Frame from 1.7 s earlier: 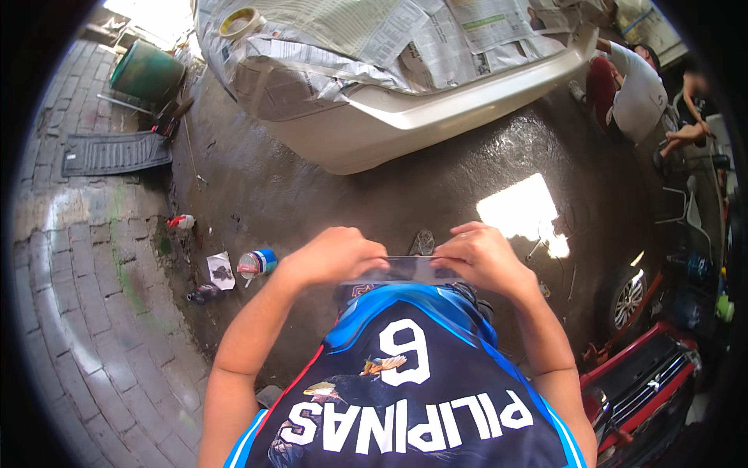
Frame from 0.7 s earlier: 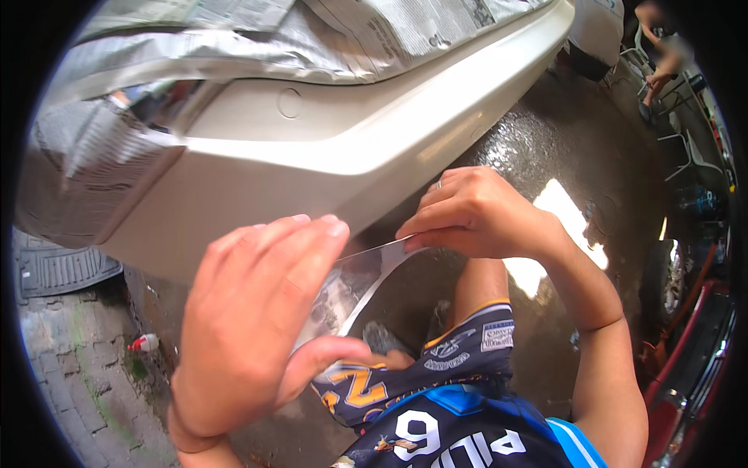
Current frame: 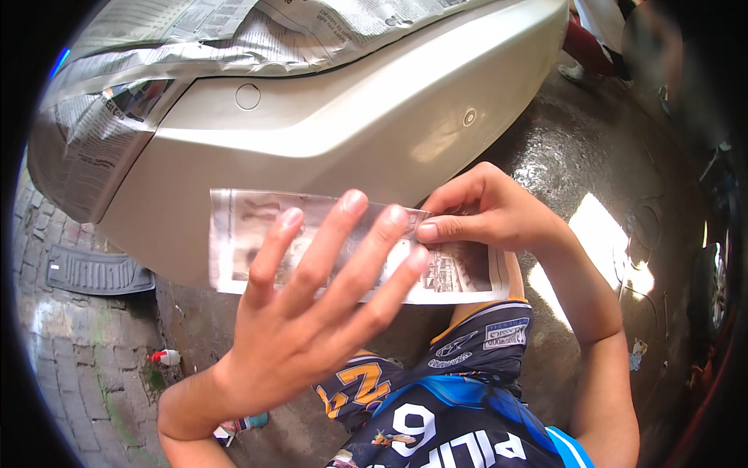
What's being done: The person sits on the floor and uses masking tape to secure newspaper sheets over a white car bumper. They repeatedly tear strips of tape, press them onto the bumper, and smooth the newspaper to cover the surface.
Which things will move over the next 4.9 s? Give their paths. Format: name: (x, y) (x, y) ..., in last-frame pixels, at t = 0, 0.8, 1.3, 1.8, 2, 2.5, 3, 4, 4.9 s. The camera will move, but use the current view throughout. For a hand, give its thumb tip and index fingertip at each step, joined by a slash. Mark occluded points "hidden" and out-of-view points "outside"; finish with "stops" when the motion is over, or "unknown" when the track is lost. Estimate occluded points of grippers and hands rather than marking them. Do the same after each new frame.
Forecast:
folded newspaper strip: (351, 248) (312, 101) (321, 66) (325, 58) (325, 61) (339, 53) (319, 59) (324, 59) (317, 68)
left hand: (377, 308)/(398, 254) (268, 111)/(276, 102) (258, 68)/(259, 64) (257, 70)/(256, 69) (266, 69)/(265, 70) (283, 67)/(287, 59) (271, 73)/(279, 54) (264, 83)/(270, 70) (251, 77)/(255, 69)
right hand: (425, 239)/(419, 236) (390, 100)/(379, 89) (395, 60)/(393, 48) (398, 41)/(400, 35) (398, 40)/(398, 35) (416, 33)/(415, 28) (417, 36)/(424, 29) (427, 37)/(423, 26) (347, 66)/(353, 64)

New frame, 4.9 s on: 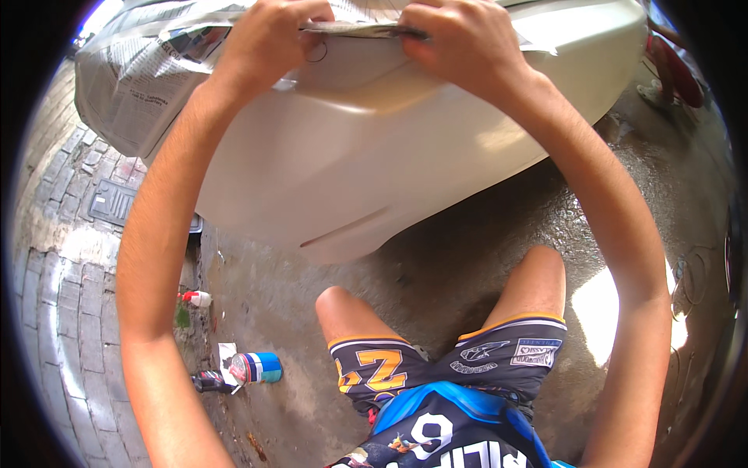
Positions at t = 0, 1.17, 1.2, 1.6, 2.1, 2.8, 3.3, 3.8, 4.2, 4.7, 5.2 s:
folded newspaper strip: (386, 30) (410, 58) (410, 57) (404, 36) (389, 17) (364, 13) (374, 15) (388, 20) (384, 24) (383, 22) (375, 23)
left hand: (317, 33)/(321, 25) (307, 62)/(319, 47) (306, 62)/(320, 46) (297, 44)/(308, 23) (301, 28)/(305, 24) (283, 20)/(295, 12) (270, 24)/(291, 13) (269, 30)/(292, 11) (300, 25)/(308, 14) (279, 30)/(298, 23) (273, 33)/(285, 23)
right hand: (417, 32)/(424, 31) (400, 62)/(400, 54) (401, 63)/(398, 53) (384, 43)/(355, 37) (374, 27)/(360, 6) (376, 22)/outside (452, 21)/outside (484, 12)/(484, 7) (479, 11)/(477, 2) (470, 15)/(474, 5) (480, 22)/(479, 11)

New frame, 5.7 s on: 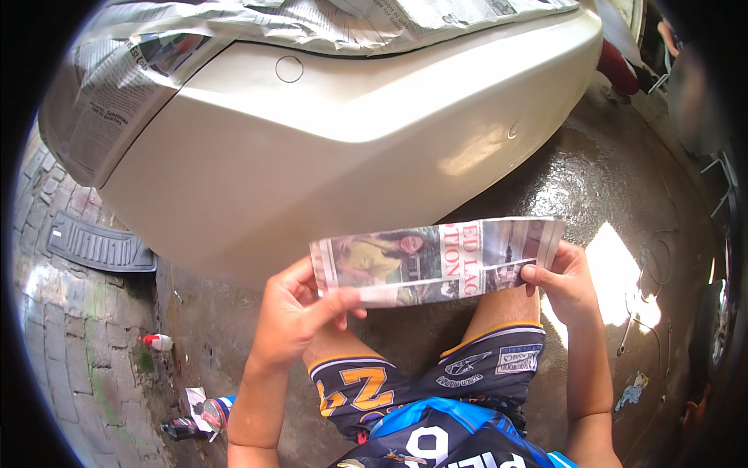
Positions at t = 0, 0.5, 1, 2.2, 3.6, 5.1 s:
folded newspaper strip: (435, 262) (440, 271) (465, 330) (464, 323) (482, 281) (499, 291)
left hand: (350, 289)/(350, 271) (310, 281)/(340, 283) (400, 322)/(397, 296) (475, 321)/(475, 336) (447, 314)/(458, 328) (451, 326)/(449, 327)
right hand: (527, 267)/(522, 249) (557, 242)/(531, 239) (507, 294)/(507, 264) (501, 251)/(472, 255) (505, 245)/(485, 236) (471, 302)/(457, 294)

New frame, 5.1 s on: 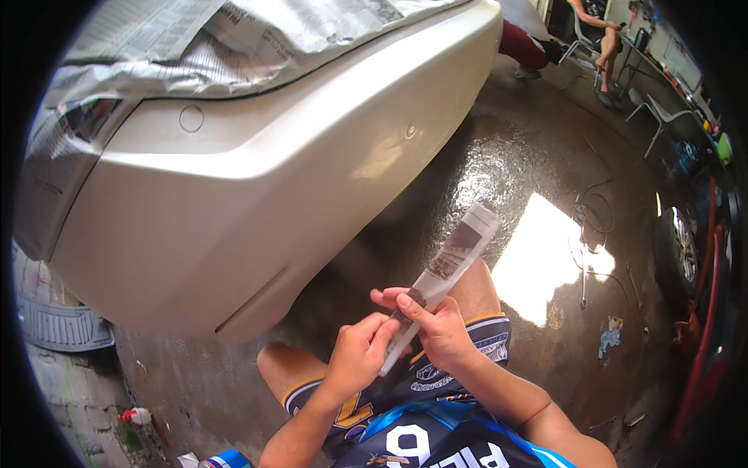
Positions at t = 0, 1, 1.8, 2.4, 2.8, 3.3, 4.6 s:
folded newspaper strip: (435, 284) (452, 292) (420, 335) (415, 335) (448, 295) (462, 278) (364, 330)
left hand: (397, 329)/(397, 331) (405, 305)/(399, 297) (398, 12)/outside (380, 19)/outside (444, 278)/(434, 251) (377, 332)/(373, 333) (332, 339)/(334, 328)
right hand: (410, 301)/(395, 298) (471, 262)/(450, 258) (427, 303)/(414, 305) (421, 304)/(407, 307) (445, 278)/(427, 274) (495, 230)/(474, 225) (392, 342)/(365, 321)

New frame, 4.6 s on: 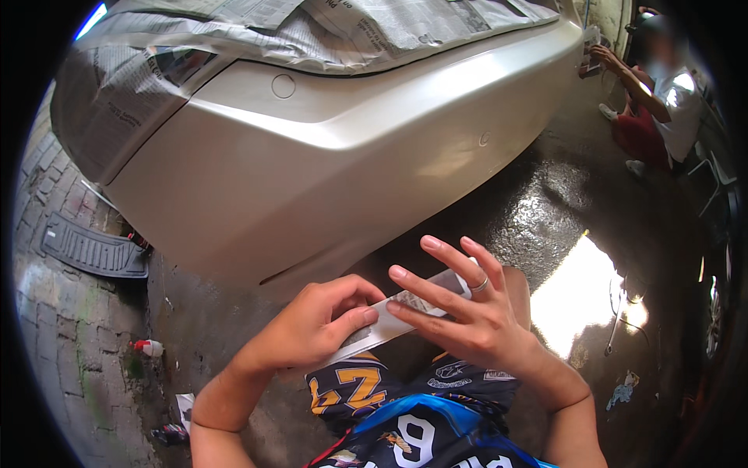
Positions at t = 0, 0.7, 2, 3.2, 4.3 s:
folded newspaper strip: (403, 311) (378, 64) (362, 69) (344, 73) (340, 63)
left hand: (372, 313)/(375, 304) (328, 71)/(337, 60) (322, 67)/(325, 62) (276, 67)/(277, 70) (274, 60)/(269, 59)
right hand: (425, 329)/(407, 302) (437, 65)/(430, 57) (364, 70)/(365, 62) (337, 83)/(338, 77) (328, 71)/(327, 63)

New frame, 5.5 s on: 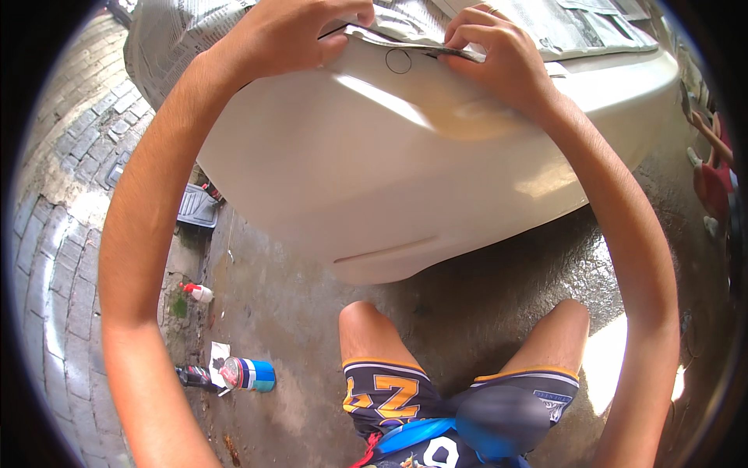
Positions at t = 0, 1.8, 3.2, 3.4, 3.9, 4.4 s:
folded newspaper strip: (442, 48) (452, 48) (480, 55) (488, 66) (508, 175) hidden
left hand: (340, 31)/(356, 19) (388, 26)/(399, 26) (416, 33)/(418, 32) (428, 46)/(432, 44) (393, 179)/(403, 148) unknown
right hand: (452, 59)/(459, 54) (456, 59)/(461, 47) (506, 72)/(505, 55) (512, 84)/(512, 72) (596, 236)/(602, 201) unknown

